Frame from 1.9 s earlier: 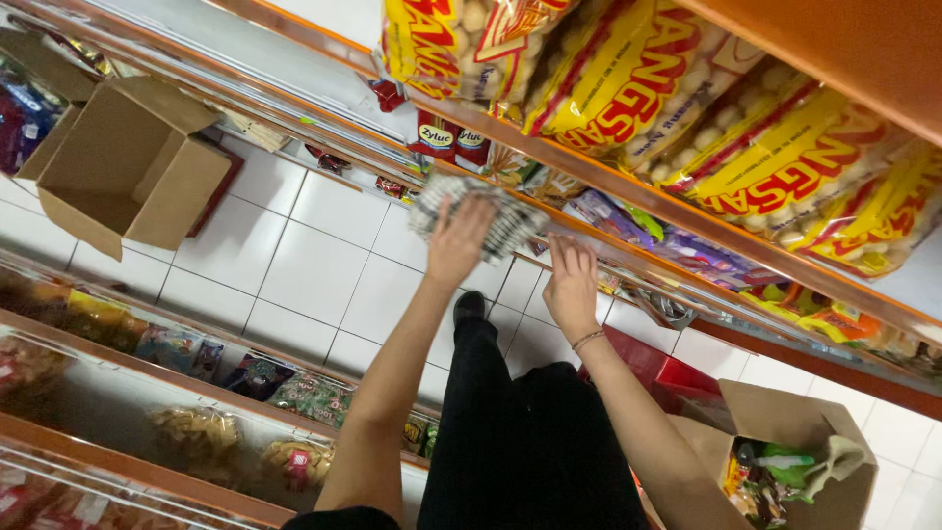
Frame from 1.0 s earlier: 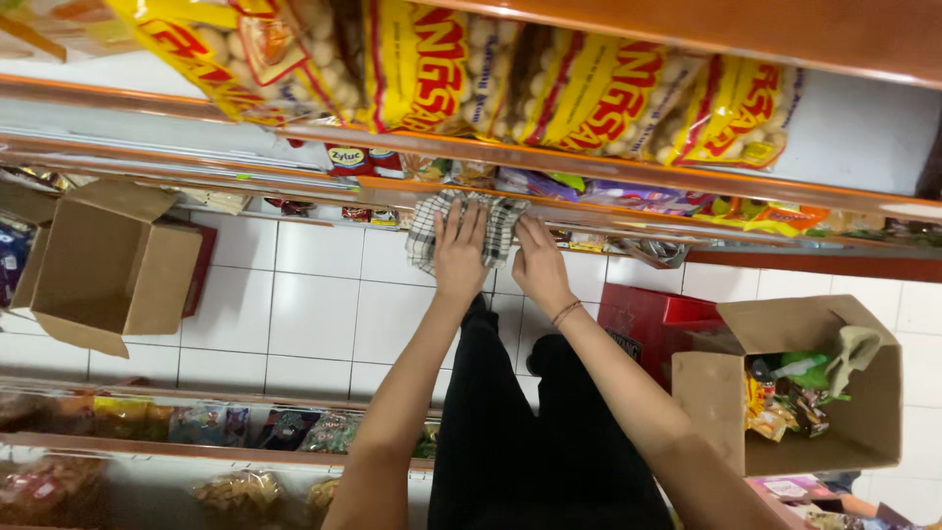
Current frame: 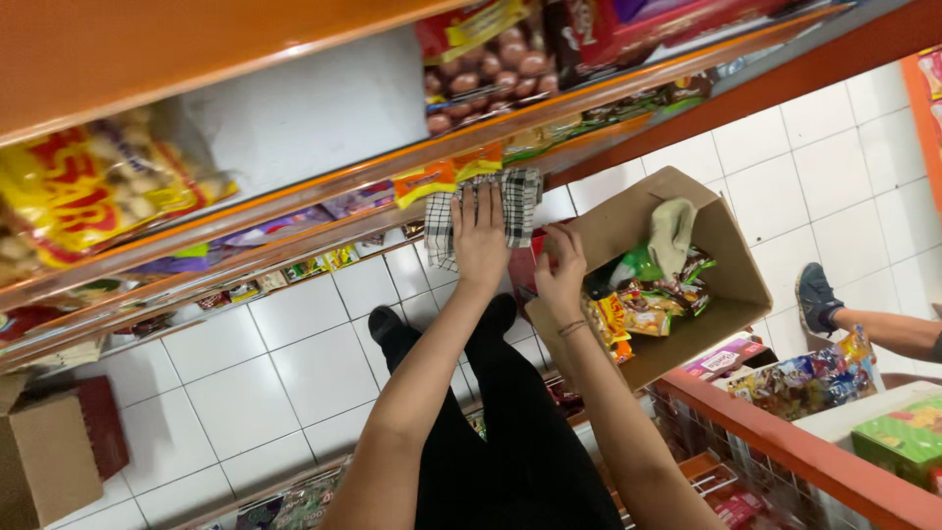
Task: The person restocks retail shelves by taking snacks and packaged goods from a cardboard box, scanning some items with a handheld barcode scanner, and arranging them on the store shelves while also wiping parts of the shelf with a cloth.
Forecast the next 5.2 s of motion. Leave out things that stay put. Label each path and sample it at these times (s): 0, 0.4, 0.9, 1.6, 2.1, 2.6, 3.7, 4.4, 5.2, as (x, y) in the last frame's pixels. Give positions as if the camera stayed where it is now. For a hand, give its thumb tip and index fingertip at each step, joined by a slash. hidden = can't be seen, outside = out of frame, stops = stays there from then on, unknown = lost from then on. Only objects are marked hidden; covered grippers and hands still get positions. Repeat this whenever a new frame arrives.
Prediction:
checkered cloth: (483, 215) (574, 186) (656, 176) (698, 318) (691, 301) stops
orange Better biscuit pack: hidden hidden hidden (619, 353) (619, 353) (612, 347) (706, 308) (535, 254) (470, 165)
left hand: (493, 224)/(491, 185) (588, 189)/(595, 152) (681, 188)/(698, 165) (622, 311)/(618, 300) (608, 343)/(616, 329) (603, 341)/(604, 331) (686, 322)/(671, 278) (523, 253)/(498, 210) (391, 190)/(361, 160)
right hand: (549, 255)/(546, 229) (613, 242)/(617, 221) (673, 237)/(687, 221) (713, 320)/(731, 317) (693, 311)/(732, 304) (613, 337)/(617, 334) (765, 379)/(762, 374) (550, 332)/(538, 279) (480, 196)/(484, 166)

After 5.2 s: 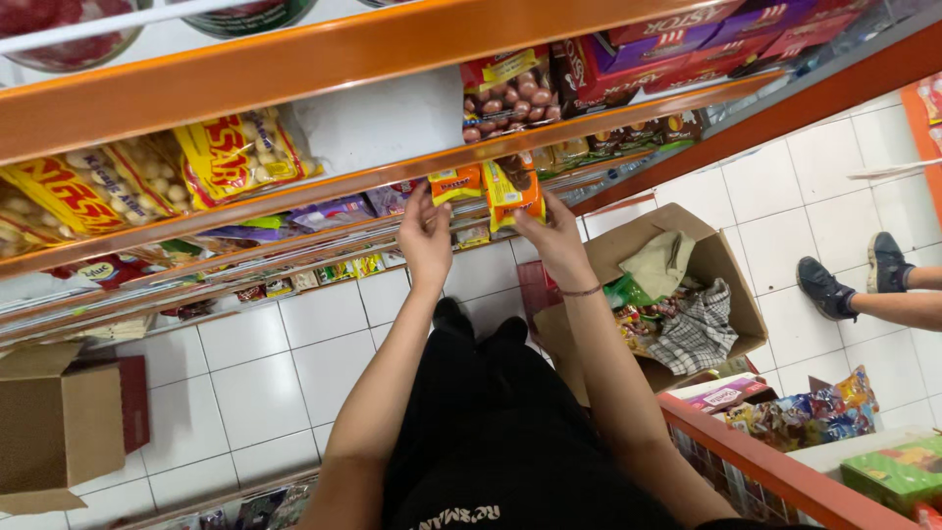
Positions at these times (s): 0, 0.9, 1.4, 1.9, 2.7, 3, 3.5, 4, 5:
pale green cloth: (659, 264) (659, 264) (659, 264) (659, 264) (659, 264) (659, 264) (659, 264) (659, 264) (675, 242)
orange Better biscuit pack: (511, 188) (512, 169) (485, 151) (488, 161) (502, 165) (483, 165) stops
left hand: (446, 205)/(424, 180) (443, 199)/(434, 191) (448, 218)/(407, 196) (445, 188)/(406, 165) (448, 196)/(405, 170) (478, 242)/(438, 215) (621, 341)/(631, 334) (614, 338)/(621, 328) (649, 261)/(660, 251)
right hand: (518, 213)/(522, 190) (510, 180)/(519, 162) (499, 172)/(519, 148) (499, 170)/(512, 143) (511, 170)/(534, 136) (545, 201)/(572, 170) (642, 336)/(647, 334) (599, 362)/(615, 349) (708, 387)/(697, 349)

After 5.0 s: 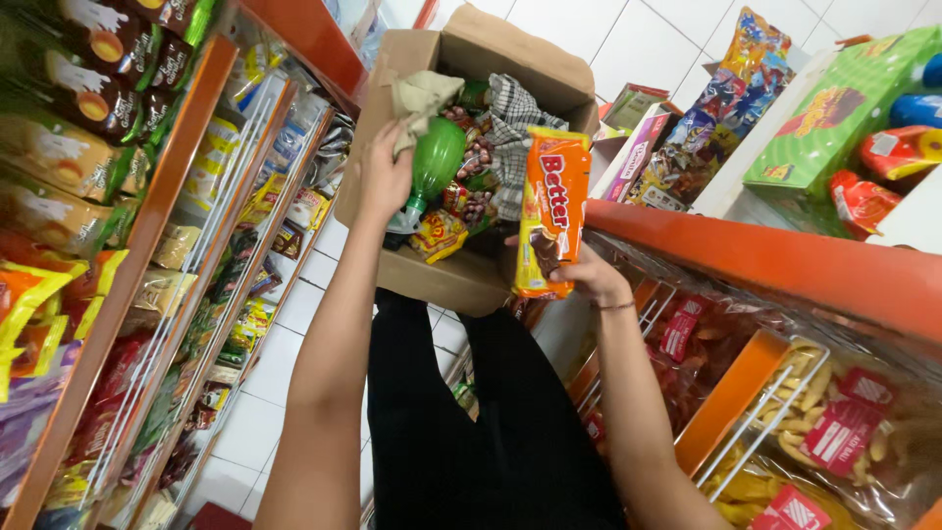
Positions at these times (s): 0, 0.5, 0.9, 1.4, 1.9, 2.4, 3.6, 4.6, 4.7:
pale green cloth: (421, 103) (470, 305) (265, 412) outside outside (211, 461) (438, 328) (441, 167) (441, 167)
orange Better biscuit pack: (552, 213) (537, 251) (399, 394) (304, 488) (283, 258) (305, 413) (480, 313) (608, 266) (607, 273)
left hand: (412, 153)/(416, 128) (496, 379)/(423, 296) (361, 494)/(277, 447) outside outside outside/(267, 429) (461, 415)/(470, 361) (534, 214)/(547, 154) (522, 196)/(531, 165)
right hand: (558, 279)/(531, 228) (535, 330)/(484, 253) (395, 432)/(395, 298) (266, 470)/(266, 323) (333, 327)/(337, 217) (431, 478)/(278, 344) (488, 325)/(458, 281) (621, 262)/(598, 252) (623, 266)/(602, 257)

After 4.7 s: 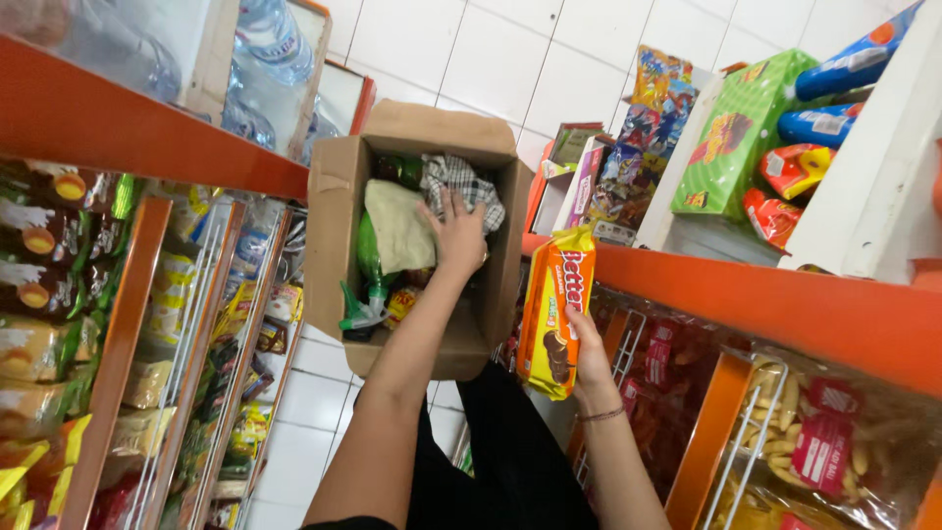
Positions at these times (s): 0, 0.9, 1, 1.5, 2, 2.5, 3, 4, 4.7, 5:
checkered cloth: (464, 191) (441, 325) (409, 322) (358, 466) (340, 517) (264, 433) (429, 226) (462, 255) stops
orange Better biscuit pack: (556, 312) (516, 304) (485, 341) (501, 370) (387, 381) (423, 325) (514, 338) (515, 291) (516, 310) (503, 292)
black barcode scanner: (359, 331) (359, 331) (359, 331) (359, 331) (359, 331) (359, 331) (359, 331) (382, 284) (409, 309) (436, 359)
left hand: (473, 236)/(479, 205) (503, 438)/(504, 370) (457, 360)/(428, 282) outside/(374, 499) outside/(345, 518) outside (427, 198)/(405, 188) (387, 279)/(399, 256) (407, 384)/(389, 326) (423, 438)/(410, 389)
right hand: (570, 305)/(550, 296) (537, 315)/(500, 279) (495, 340)/(478, 287) (547, 398)/(456, 335) (432, 468)/(458, 349) (422, 413)/(403, 339) (535, 349)/(490, 318) (527, 284)/(493, 279) (544, 325)/(502, 285) (511, 309)/(495, 249)

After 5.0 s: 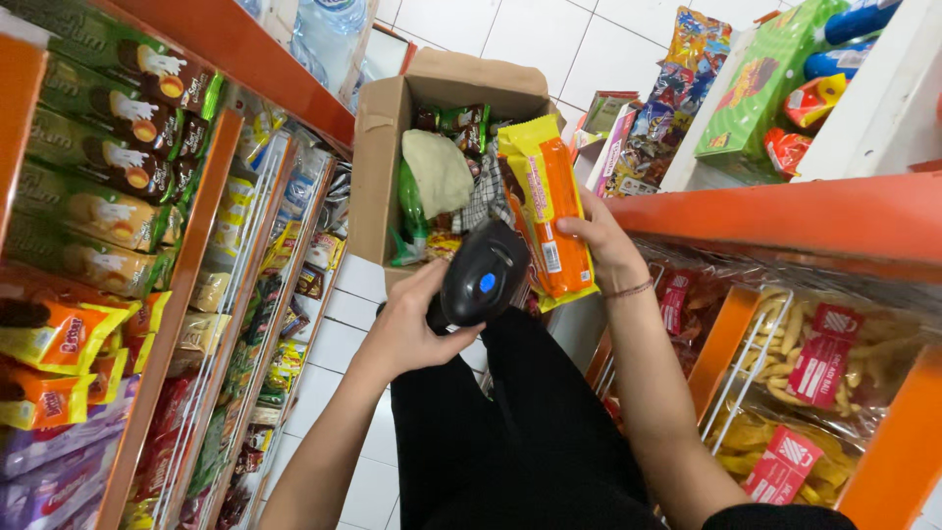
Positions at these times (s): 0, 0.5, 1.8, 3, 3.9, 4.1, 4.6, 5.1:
orange Better biscuit pack: (548, 213) (545, 194) (417, 248) (19, 388) outside outside outside outside
black barcode scanner: (480, 277) (498, 292) hidden (462, 177) stops
left hand: (473, 326)/(465, 279) (473, 336)/(473, 288) (453, 288)/(396, 215) (11, 468)/outside outside outside outside (187, 380)/(144, 369)
right hand: (556, 224)/(541, 178) (550, 208)/(542, 152) (478, 272)/(449, 231) (105, 427)/(90, 382) outside outside outside (160, 336)/(166, 316)

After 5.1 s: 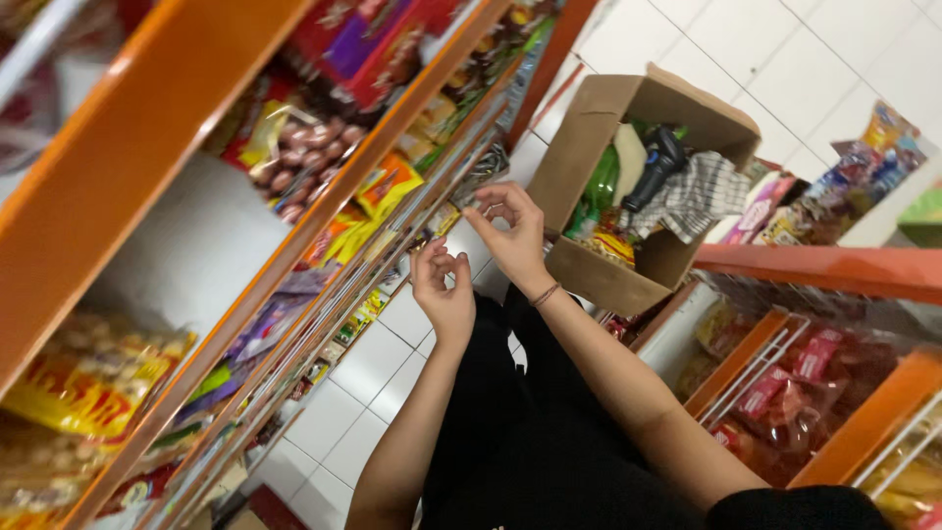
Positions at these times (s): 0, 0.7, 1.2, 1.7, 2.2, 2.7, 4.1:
yellow Gangsar peanut bag: hidden (604, 232) (628, 224) (656, 228) (533, 271) (340, 372) (108, 302)
left hand: (463, 257)/(443, 238) (600, 238)/(605, 238) (612, 222)/(612, 224) (656, 253)/(671, 237) (541, 278)/(528, 247) (346, 377)/(318, 342) (105, 347)/(28, 353)
right hand: (467, 210)/(477, 195) (659, 188)/(664, 186) (650, 205)/(653, 201) (665, 227)/(632, 215) (540, 311)/(551, 238) (377, 429)/(363, 328) (160, 285)/(112, 230)

